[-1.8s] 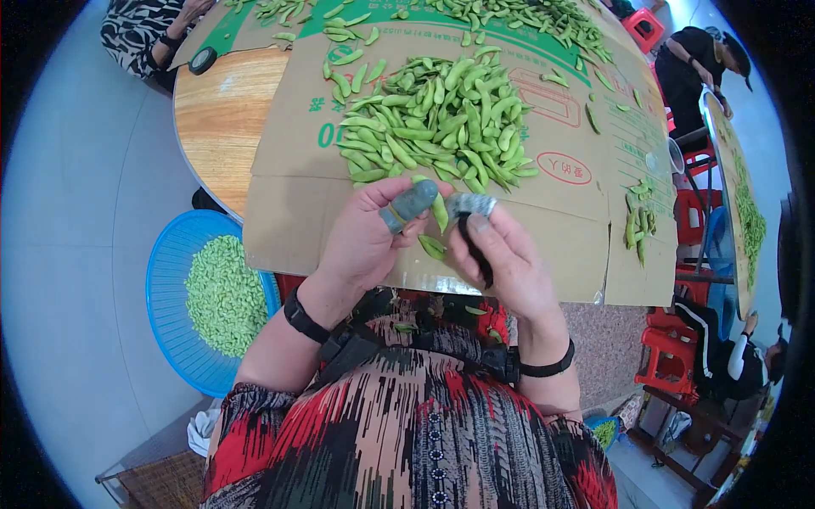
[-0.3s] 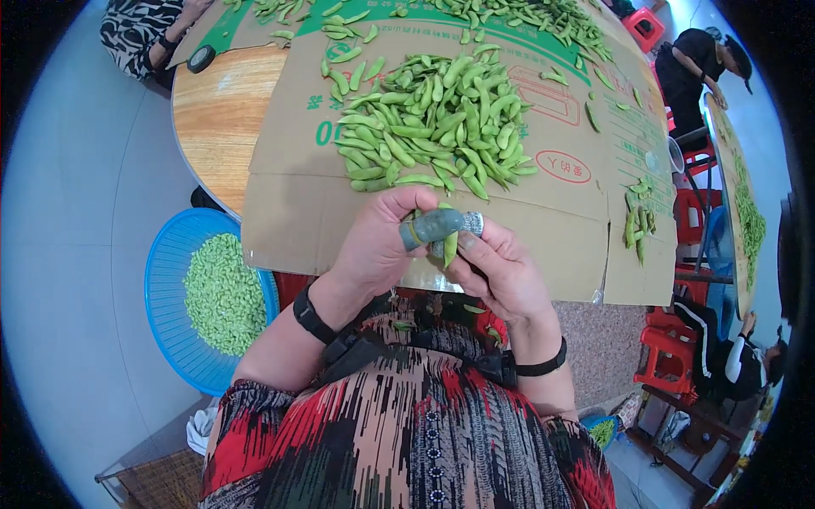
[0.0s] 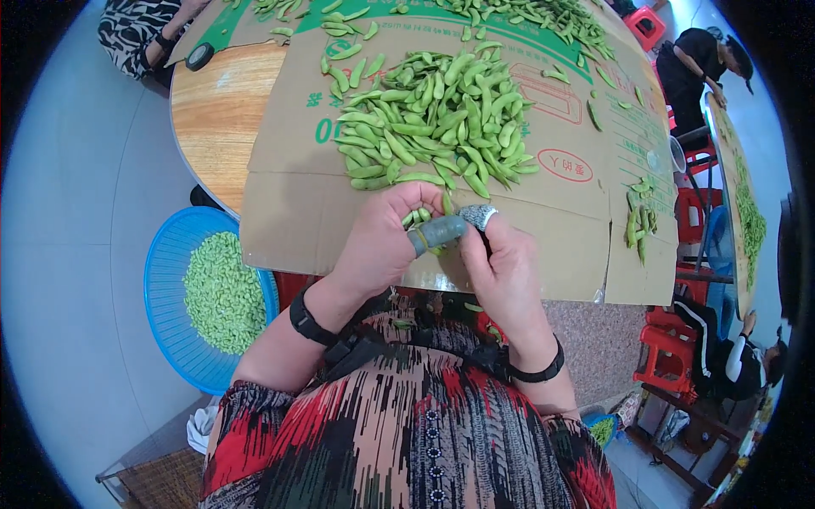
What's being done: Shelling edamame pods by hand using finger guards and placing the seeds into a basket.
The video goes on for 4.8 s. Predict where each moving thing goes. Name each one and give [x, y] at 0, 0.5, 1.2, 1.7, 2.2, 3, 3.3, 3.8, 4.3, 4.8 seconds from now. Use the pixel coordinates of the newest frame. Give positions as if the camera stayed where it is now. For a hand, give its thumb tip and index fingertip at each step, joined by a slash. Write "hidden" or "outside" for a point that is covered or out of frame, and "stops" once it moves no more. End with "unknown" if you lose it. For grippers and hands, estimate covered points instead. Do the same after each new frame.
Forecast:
small black-handled shelling tool: [485, 242] [481, 238] [482, 213] [467, 263] [482, 235] [497, 222] [502, 218] [476, 263] [478, 261] [492, 265]
green edamame pod: [447, 211] [438, 227] [436, 265] hidden hidden hidden hidden hidden hidden hidden
green edamame pod: hidden hidden [460, 193] [435, 209] [449, 209] [455, 289] hidden hidden hidden hidden
green edamame pod: hidden hidden hidden hidden hidden hidden [457, 196] [446, 220] [451, 224] [456, 195]
handful of shelled edamame beans: [416, 218] [407, 227] [393, 239] [397, 213] [413, 215] [430, 262] [424, 249] hidden hidden hidden
left hand: [455, 225]/[457, 206] [437, 219]/[443, 215] [435, 252]/[444, 233] [427, 220]/[427, 202] [447, 220]/[450, 201] [449, 273]/[468, 271] [455, 244]/[473, 212] [440, 204]/[446, 184] [445, 209]/[457, 202] [452, 205]/[465, 180]
right hand: [467, 226]/[469, 232] [463, 225]/[468, 228] [474, 205]/[467, 212] [461, 235]/[441, 242] [462, 230]/[448, 230] [473, 196]/[494, 196] [482, 211]/[481, 216] [474, 231]/[450, 239] [472, 225]/[455, 232] [481, 207]/[475, 227]

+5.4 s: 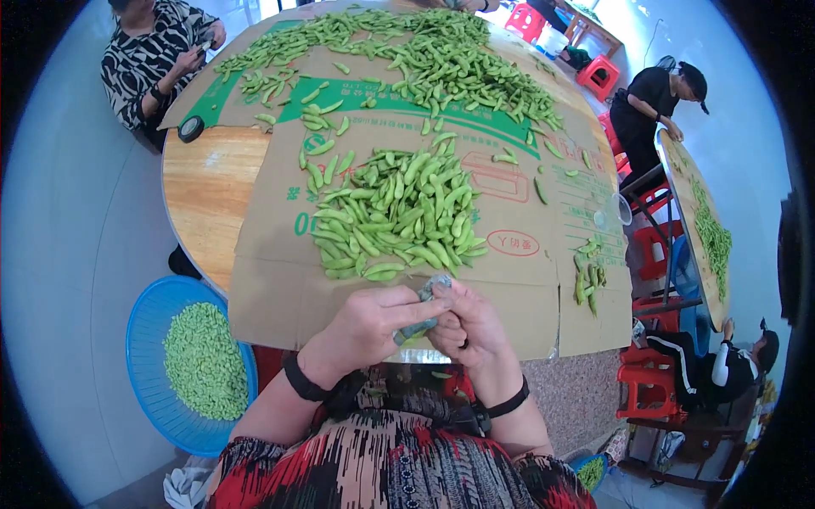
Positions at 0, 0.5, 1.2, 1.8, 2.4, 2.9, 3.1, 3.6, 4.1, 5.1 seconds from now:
small black-handled shelling tool: [463, 341] [453, 328] [414, 311] [417, 324] [420, 338] hidden hidden hidden hidden [423, 335]
green edamame pod: [418, 331] [424, 316] [319, 359] hidden hidden hidden hidden hidden hidden hidden
green edamame pod: hidden hidden [381, 276] [381, 276] [393, 303] [397, 315] [391, 295] [378, 296] [387, 327] hidden
green edamame pod: hidden hidden hidden hidden hidden hidden hidden hidden [396, 273] [387, 293]
handful of shelled edamame beans: hidden [401, 300] [287, 347] hidden hidden hidden hidden hidden hidden hidden
left hand: [413, 324]/[442, 302] [423, 314]/[421, 296] [309, 353]/[307, 335] [197, 355]/[188, 331] [376, 296]/[381, 282] [387, 302]/[396, 301] [395, 311]/[397, 302] [366, 296]/[375, 283] [381, 331]/[395, 320] [391, 300]/[391, 291]
right hand: [443, 287]/[441, 294] [444, 285]/[440, 292] [388, 323]/[390, 311] [410, 277]/[415, 265] [408, 312]/[391, 320] [410, 318]/[398, 330] [409, 316]/[399, 328] [404, 307]/[407, 316] [409, 286]/[421, 284] [411, 308]/[394, 315]

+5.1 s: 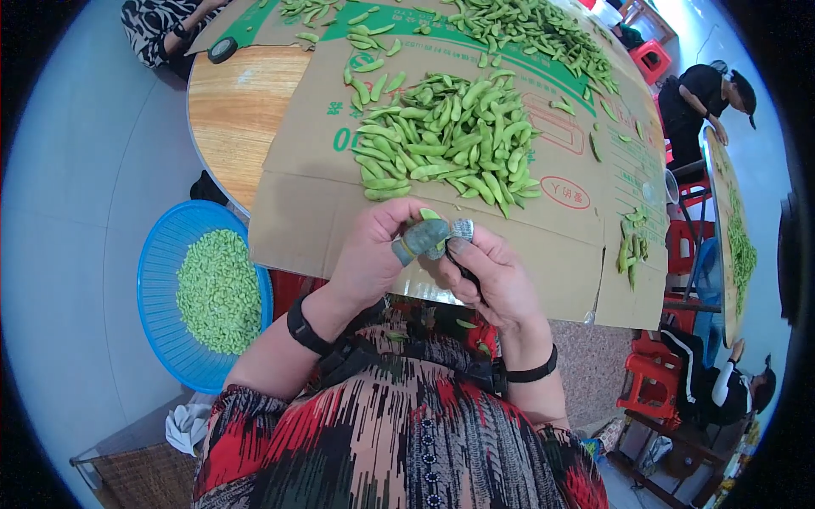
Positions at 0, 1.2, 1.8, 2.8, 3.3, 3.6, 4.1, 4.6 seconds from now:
small black-handled shelling tool: [466, 272] hidden [468, 282] hidden hidden [484, 243] [490, 249] [490, 251]
blemished green edamame pod: hidden [411, 204] [442, 226] [450, 216] [454, 228] [465, 226] [461, 245] [461, 261]
handful of shelled edamame beans: hidden hidden hidden [422, 223] [423, 238] [423, 246] [424, 266] [419, 234]
left hand: [435, 228]/[435, 219] [375, 258]/[385, 235] [435, 226]/[445, 218] [440, 227]/[447, 222] [431, 227]/[438, 223] [446, 244]/[439, 235] [439, 246]/[454, 244] [451, 246]/[461, 226]
right hand: [457, 240]/[437, 246] [426, 215]/[438, 212] [470, 241]/[439, 239] [460, 248]/[444, 247] [457, 247]/[451, 262] [467, 231]/[464, 234] [464, 242]/[459, 238] [468, 248]/[463, 256]

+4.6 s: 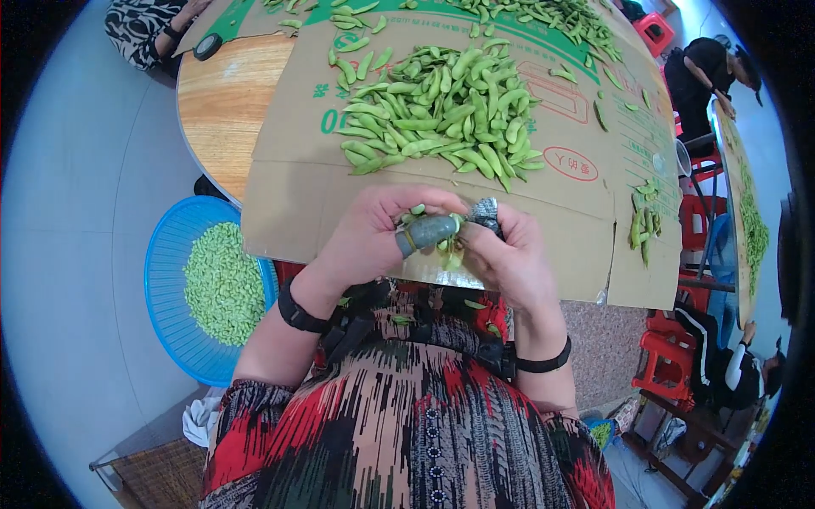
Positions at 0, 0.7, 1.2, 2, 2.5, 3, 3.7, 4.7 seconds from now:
small black-handled shelling tool: [490, 229] [572, 254] hidden hidden [495, 209] [445, 231] hidden hidden
blemished green edamame pod: [452, 242] [603, 149] [591, 113] [601, 111] hidden hidden hidden hidden
dark green edamame pod: [599, 115] [599, 115] [599, 115] [594, 111] [634, 171] [634, 171] hidden hidden
green edamame pod: hidden hidden hidden [366, 172] [392, 191] [420, 212] [432, 202] [467, 277]
handful of shelled edamame beans: [413, 214] [405, 214] [340, 227] hidden hidden hidden hidden hidden
left hand: [447, 225]/[457, 203] [397, 172]/[438, 174] [334, 196]/[364, 180] [283, 217]/[284, 190] [356, 184]/[368, 160] [401, 222]/[413, 195] [430, 212]/[437, 203] [436, 271]/[474, 263]
right hand: [467, 227]/[462, 235] [597, 196]/[597, 226] [389, 192]/[407, 178] [608, 126]/[614, 127] [479, 201]/[488, 190] [426, 224]/[435, 217] [453, 225]/[432, 232] [509, 178]/[521, 184]

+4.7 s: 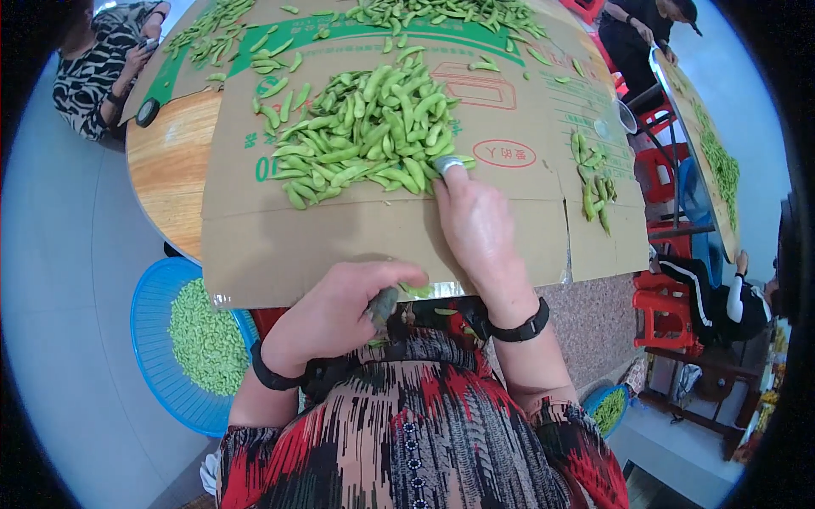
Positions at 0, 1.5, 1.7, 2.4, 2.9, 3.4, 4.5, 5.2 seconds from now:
green edamame pod: [463, 164] [388, 228] [392, 234] [406, 276] hidden hidden hidden hidden
green edamame pod: hidden hidden hidden [422, 194] [422, 200] [429, 202] [383, 254] [401, 276]
handful of shelled edamame beans: hidden [369, 238] [370, 244] [370, 265] [357, 257] [365, 248] hidden [366, 268]
left hand: [387, 291]/[421, 276] [400, 241]/[393, 217] [392, 243]/[395, 217] [392, 265]/[412, 260] [386, 263]/[397, 253] [390, 256]/[399, 241] [381, 254]/[384, 245] [389, 275]/[400, 265]
right hand: [444, 183]/[459, 186] [410, 239]/[405, 253] [413, 235]/[411, 255] [453, 201]/[462, 193] [435, 210]/[455, 209] [449, 207]/[451, 190] [406, 249]/[387, 257] [403, 198]/[418, 187]

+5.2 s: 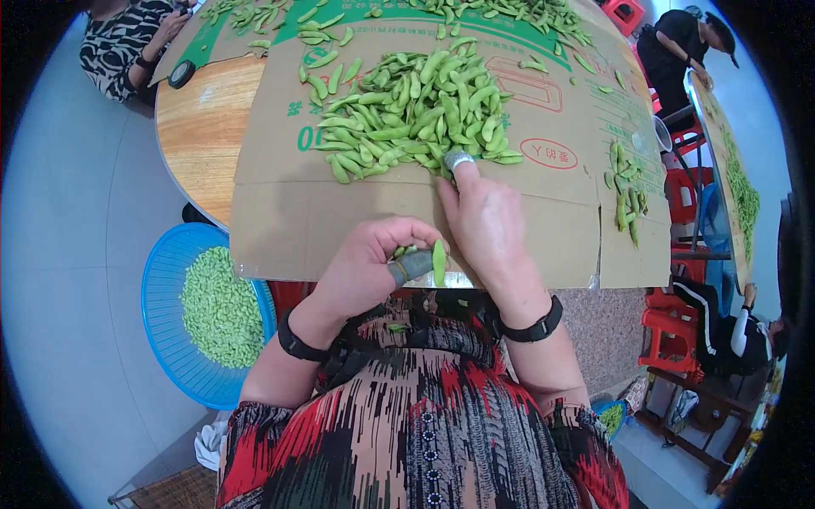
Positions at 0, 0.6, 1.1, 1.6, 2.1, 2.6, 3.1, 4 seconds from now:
small black-handled shelling tool: [465, 264] [463, 257] [462, 268] [480, 260] [482, 260] [483, 260] [482, 187] hidden
green edamame pod: hidden [412, 204] [424, 222] [438, 211] [451, 236] [463, 242] [439, 307] hidden
green edamame pod: hidden [462, 172] [462, 172] [462, 172] [462, 172] [462, 172] [463, 179] [442, 216]
handful of shelled edamame beans: [405, 251] hidden hidden hidden hidden [442, 231] [405, 219] [404, 212]
left hand: [428, 260]/[441, 251] [413, 222]/[412, 195] [427, 227]/[428, 221] [423, 215]/[441, 197] [445, 240]/[451, 198] [442, 248]/[453, 214] [401, 201]/[414, 188] [433, 210]/[439, 204]
right hand: [447, 184]/[462, 176] [451, 220]/[436, 242] [447, 232]/[437, 248] [462, 223]/[445, 232] [459, 208]/[448, 199] [476, 205]/[475, 201] [474, 186]/[479, 174] [459, 223]/[450, 241]

